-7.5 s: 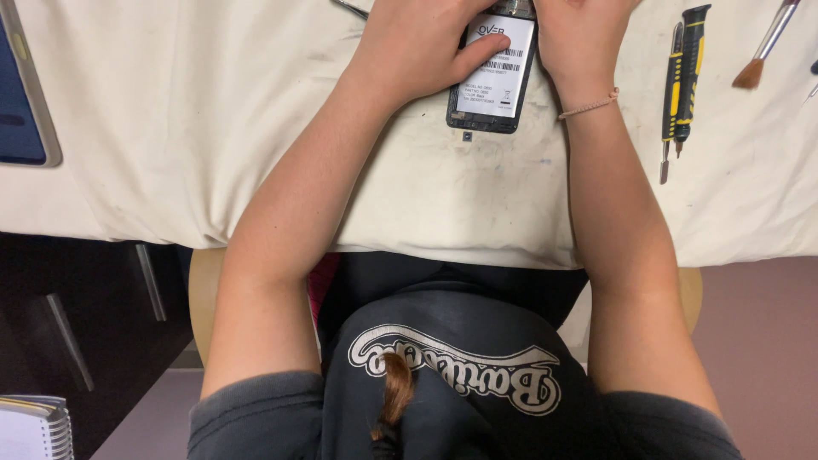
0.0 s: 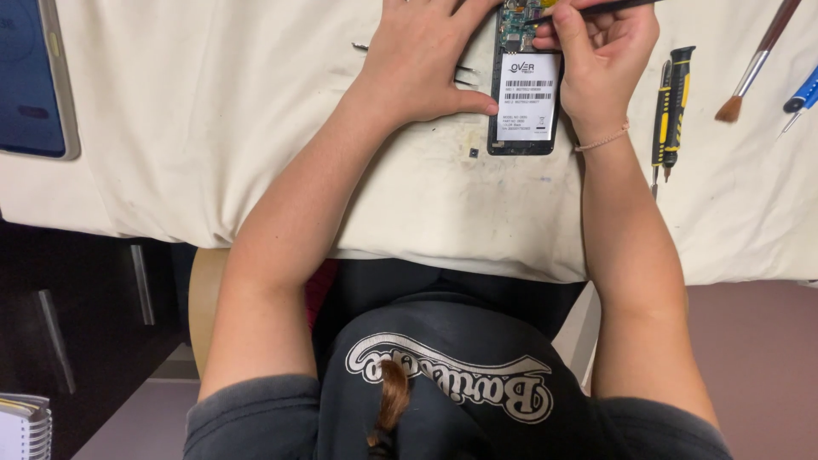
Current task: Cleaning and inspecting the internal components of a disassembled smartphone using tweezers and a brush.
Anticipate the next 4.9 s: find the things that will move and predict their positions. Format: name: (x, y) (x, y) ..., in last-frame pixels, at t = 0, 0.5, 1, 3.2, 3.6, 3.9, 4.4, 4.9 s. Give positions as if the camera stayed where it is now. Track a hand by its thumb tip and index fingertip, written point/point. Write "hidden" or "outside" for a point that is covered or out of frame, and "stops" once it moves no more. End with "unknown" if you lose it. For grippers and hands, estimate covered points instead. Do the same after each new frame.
straight black tweezers: (598, 9) (595, 9) (630, 13) (628, 14) (654, 16) (646, 20) (630, 30) (635, 14)
right hand: outside/(577, 6) outside (566, 1)/(580, 8) (570, 4)/(586, 14) (590, 9)/(612, 12) (585, 10)/(609, 14) (568, 16)/(592, 21) (574, 5)/(586, 13)

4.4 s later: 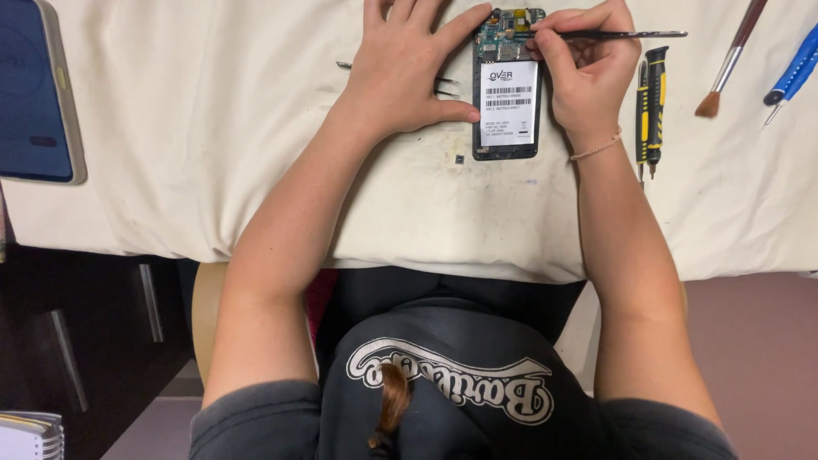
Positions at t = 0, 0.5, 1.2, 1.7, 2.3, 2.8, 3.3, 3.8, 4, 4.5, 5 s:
straight black tweezers: (601, 34) (604, 20) outside outside outside outside (581, 3) (577, 52) (572, 60) (561, 74) (580, 65)
left hand: (488, 122)/(485, 6) (483, 122)/(485, 6) (484, 162)/(487, 2) stops
right hand: (541, 25)/(564, 29) (546, 15)/(558, 21) outside outside outside outside (527, 11)/(537, 3) (522, 38)/(540, 24) (520, 43)/(535, 32) (518, 44)/(527, 47) (527, 43)/(536, 45)

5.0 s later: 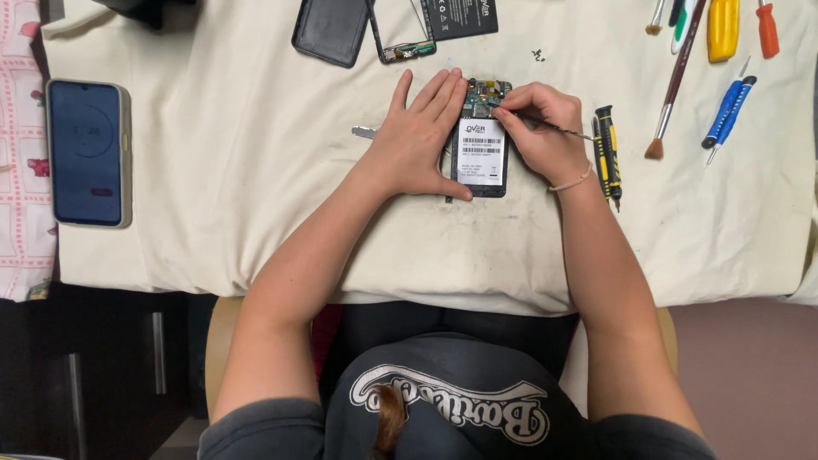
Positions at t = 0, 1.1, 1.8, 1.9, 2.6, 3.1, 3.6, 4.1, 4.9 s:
straight black tweezers: (543, 123) (578, 130) (582, 126) (582, 125) (582, 124) (583, 124) (580, 122) (553, 146) (527, 139)
left hand: (470, 201)/(463, 82) (495, 215)/(509, 145) (495, 217)/(507, 146) (494, 217)/(507, 146) (496, 217)/(508, 145) (489, 148)/(480, 96) (475, 125)/(460, 80) (477, 114)/(458, 83) (470, 120)/(453, 81)
right hand: (499, 108)/(506, 109) (533, 108)/(539, 119) (536, 106)/(541, 118) (536, 105)/(542, 118) (535, 106)/(538, 118) (535, 106)/(541, 117) (530, 105)/(536, 115) (531, 106)/(526, 101) (495, 140)/(521, 127)

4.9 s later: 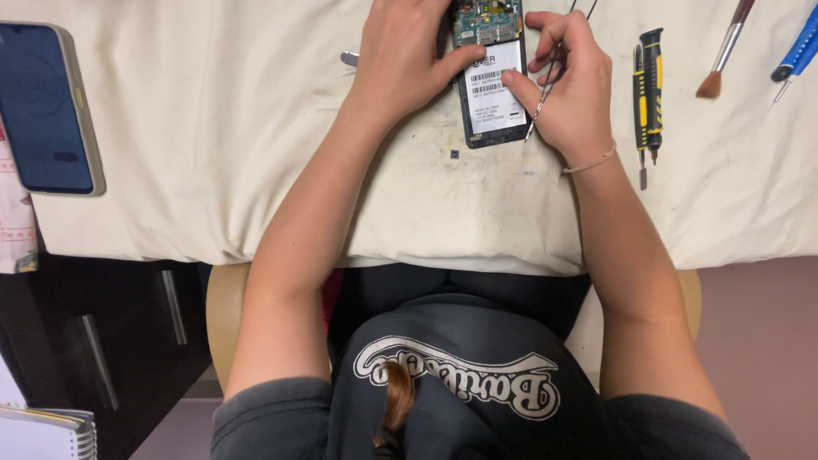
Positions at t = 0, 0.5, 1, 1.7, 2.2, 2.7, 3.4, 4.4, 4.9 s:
opened smartphone with white label and exposed circuit board: (492, 72) (492, 70) (496, 77) (501, 68) (502, 67) (497, 62) (498, 63) (498, 71) (479, 86)
straight black tweezers: (551, 74) (533, 49) (541, 67) (570, 75) (568, 78) (574, 72) (573, 71) (564, 78) (539, 91)
left hand: (482, 51)/outside (473, 100)/outside unknown
right hand: (512, 76)/(544, 58) (499, 44)/(524, 21) (502, 44)/(548, 34) (523, 34)/(584, 38) (524, 33)/(584, 45) (526, 43)/(593, 34) (540, 34)/(599, 32) (526, 40)/(576, 53) (488, 66)/(550, 49)

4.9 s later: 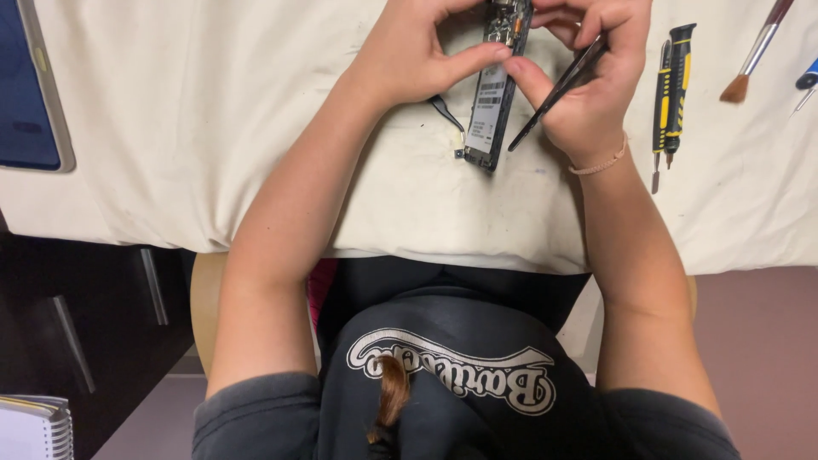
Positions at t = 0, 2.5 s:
opened smartphone with white label and exposed circuit board: (496, 77) (519, 57)
straight black tweezers: (562, 87) (635, 45)
left hand: (508, 48)/(511, 8) (506, 0)/(510, 3)
right hand: (509, 55)/(580, 41) (571, 6)/(627, 12)

